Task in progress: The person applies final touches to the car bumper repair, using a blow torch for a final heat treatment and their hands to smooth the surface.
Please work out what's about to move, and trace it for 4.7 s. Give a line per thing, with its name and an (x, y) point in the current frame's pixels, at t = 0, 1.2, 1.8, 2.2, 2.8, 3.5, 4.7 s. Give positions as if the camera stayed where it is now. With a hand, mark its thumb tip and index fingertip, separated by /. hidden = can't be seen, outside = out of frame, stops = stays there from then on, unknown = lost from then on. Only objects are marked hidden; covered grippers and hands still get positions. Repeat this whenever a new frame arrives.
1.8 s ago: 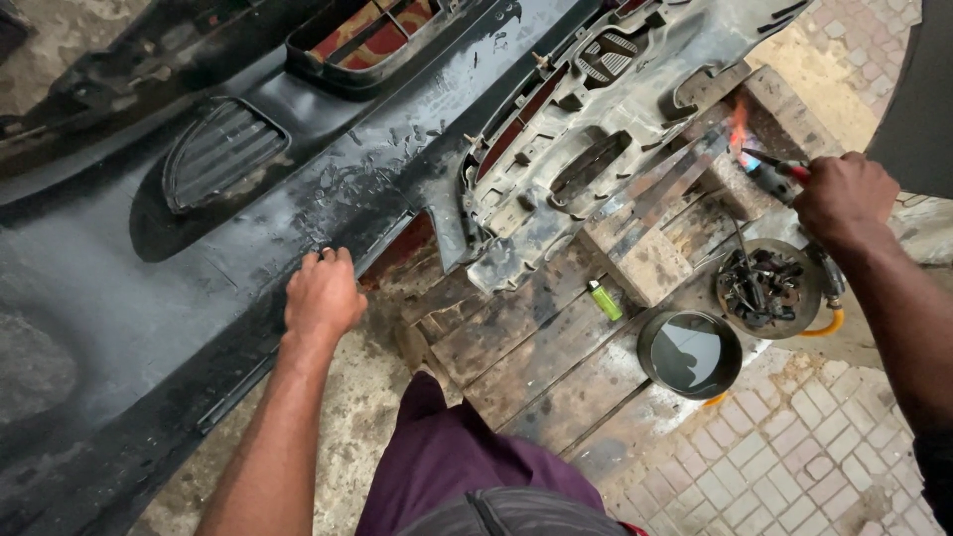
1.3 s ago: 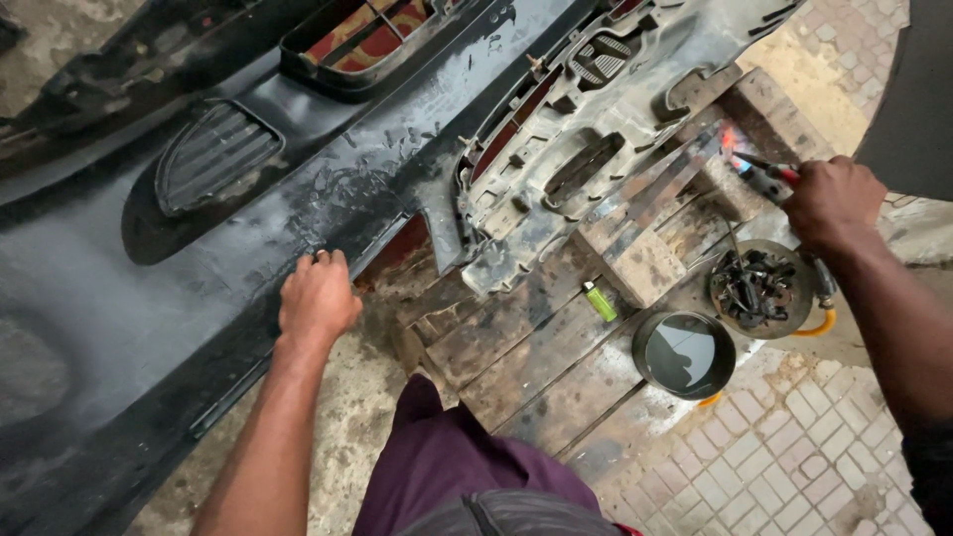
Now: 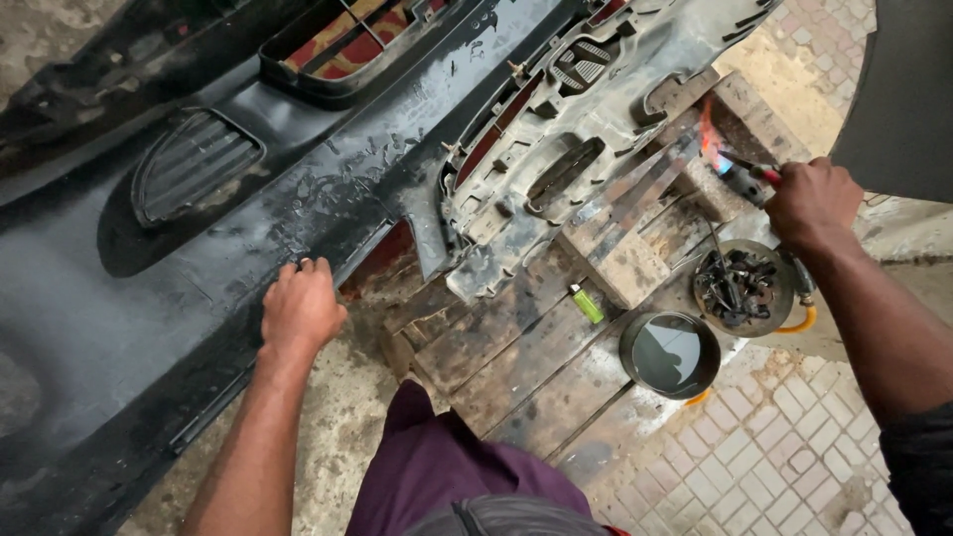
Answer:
red-handled needle-nose pliers: (761, 173) (393, 142) (344, 179) stops
left hand: (336, 306)/(318, 266) (356, 296)/(327, 259) (352, 288)/(332, 253) (345, 289)/(326, 255) (347, 292)/(330, 255) (345, 293)/(330, 255) (358, 295)/(330, 254)
right hand: (777, 190)/(779, 190) (426, 161)/(394, 139) (378, 185)/(339, 166) (363, 181)/(336, 168) (356, 186)/(337, 167) (362, 190)/(343, 171) (376, 188)/(348, 174)

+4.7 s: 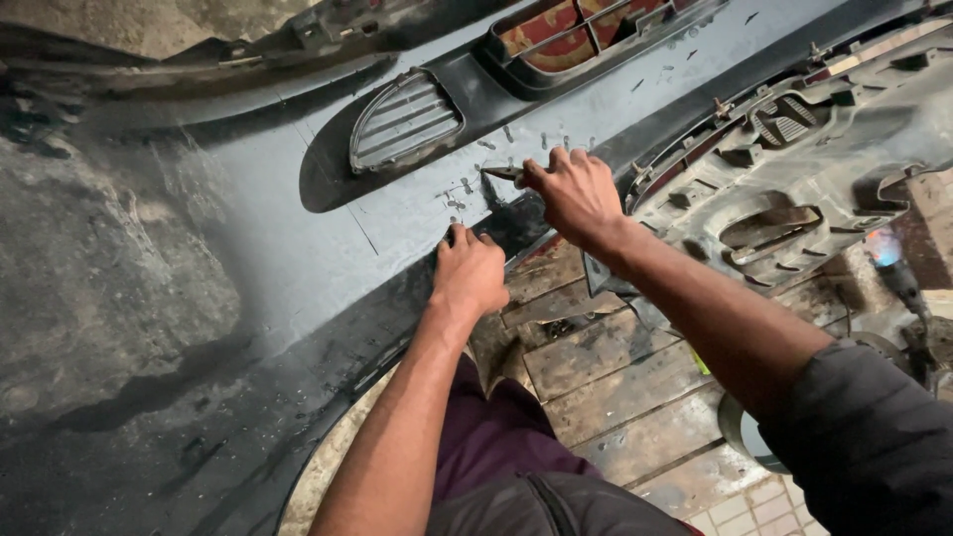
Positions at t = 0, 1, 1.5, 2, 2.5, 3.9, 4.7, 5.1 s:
red-handled needle-nose pliers: (520, 176) (517, 178) (517, 179) (517, 180) (517, 182) (607, 339) stops
right hand: (553, 193)/(530, 171) (544, 194)/(529, 172) (538, 191)/(529, 172) (543, 198)/(528, 173) (549, 207)/(529, 175) (650, 368)/(666, 357) (706, 351)/(734, 386) (522, 205)/(504, 185)

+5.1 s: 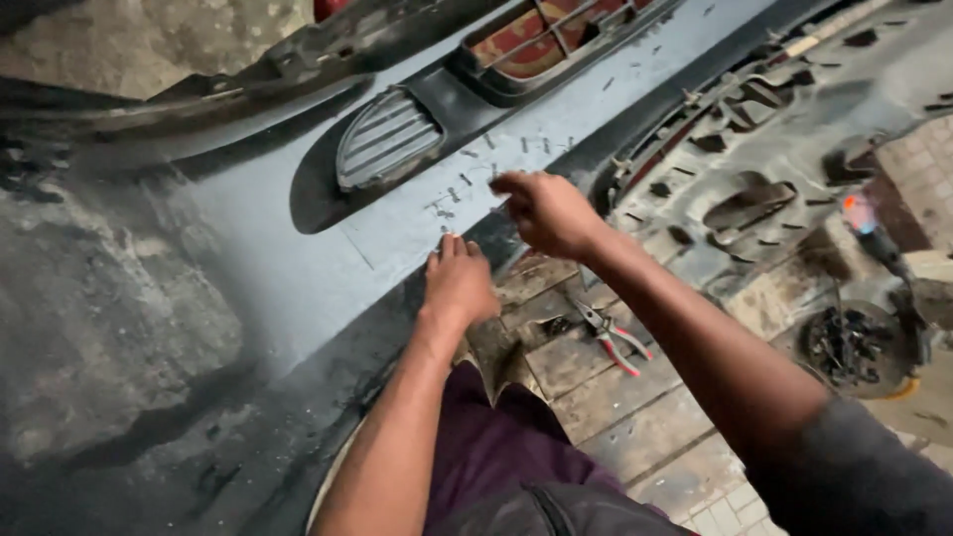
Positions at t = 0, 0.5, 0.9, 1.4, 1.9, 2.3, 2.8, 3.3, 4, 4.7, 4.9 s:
right hand: (511, 207)/(492, 189) (481, 231)/(469, 175) (486, 211)/(473, 187) (490, 219)/(464, 189) (497, 215)/(469, 173) (501, 202)/(475, 169) (489, 220)/(464, 182) (503, 216)/(469, 171) (485, 220)/(471, 184) (490, 228)/(461, 182) (477, 244)/(456, 205)

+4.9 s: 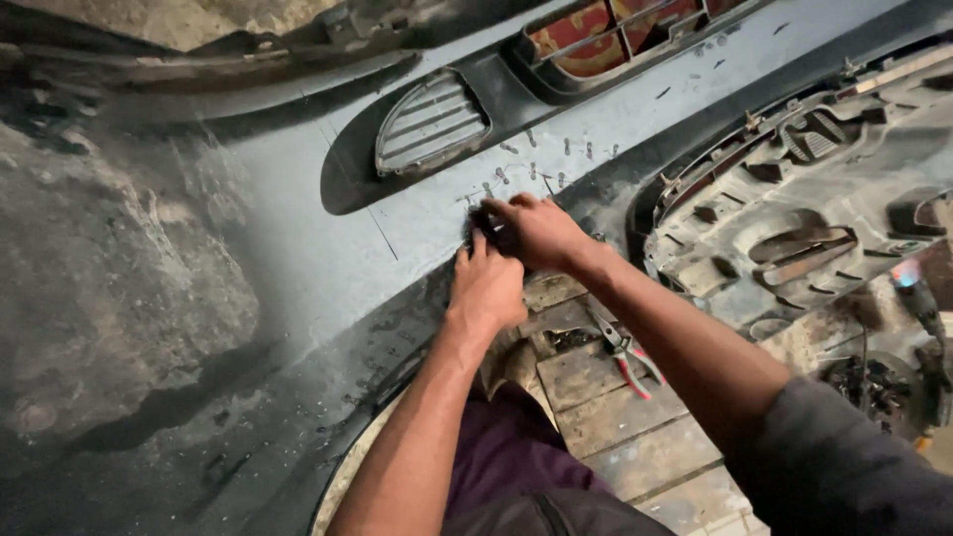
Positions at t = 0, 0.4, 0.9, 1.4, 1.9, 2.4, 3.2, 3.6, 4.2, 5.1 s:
dark grey Honda front bumper with grille: (648, 138) (648, 138) (648, 138) (655, 136) (655, 135) (644, 168) (627, 145) (664, 121) (649, 101) (647, 106)
left hand: (513, 305)/(500, 261) (514, 301)/(496, 252) (496, 311)/(490, 313) (474, 325)/(465, 301) (464, 321)/(465, 320) (410, 374)/(396, 379) (279, 223)/(241, 170) (350, 180)/(315, 141) (446, 175)/(385, 133) (451, 152)/(390, 133)
right hand: (504, 245)/(487, 201) (558, 266)/(549, 238) (635, 289)/(634, 269) (748, 360)/(753, 271) (820, 264)/(802, 256) (927, 243)/(908, 236) outside outside (657, 150)/outside outside

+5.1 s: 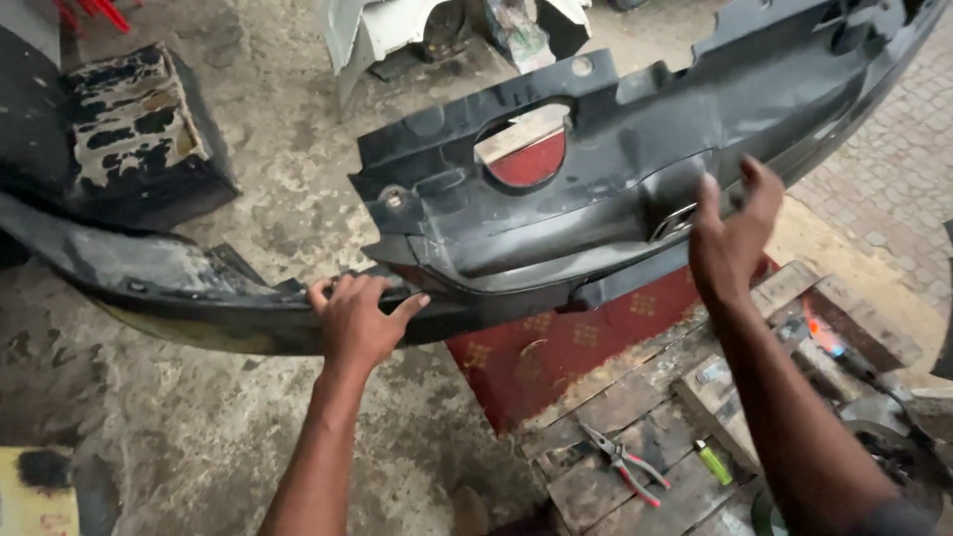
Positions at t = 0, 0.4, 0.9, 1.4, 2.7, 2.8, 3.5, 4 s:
dark grey Honda front bumper with grille: (566, 256) (569, 269) (592, 285) (559, 269) (535, 253) (530, 249) (516, 244) (521, 236)
left hand: (425, 296)/(390, 294) (435, 318)/(387, 314) (454, 347)/(391, 360) (408, 323)/(361, 325) (399, 336)/(349, 271) (393, 339)/(353, 266) (382, 328)/(336, 266) (380, 322)/(336, 269)
right hand: (704, 178)/(746, 155) (612, 158)/(624, 81) (643, 173)/(690, 124) (542, 153)/(568, 84) (498, 309)/(513, 215) (495, 301)/(508, 208) (489, 324)/(503, 214) (499, 317)/(518, 218)

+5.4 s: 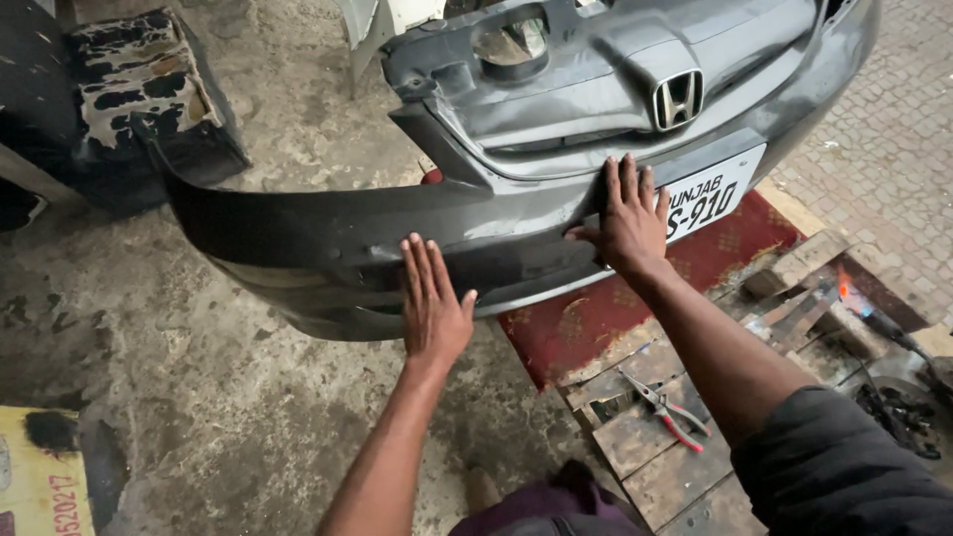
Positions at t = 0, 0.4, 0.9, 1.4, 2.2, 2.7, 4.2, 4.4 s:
left hand: (475, 294)/(432, 244) (468, 308)/(455, 253) (459, 310)/(437, 256) (408, 295)/(375, 243) (433, 313)/(429, 262) (430, 355)/(425, 301) (403, 273)/(350, 247) (404, 274)/(353, 249)

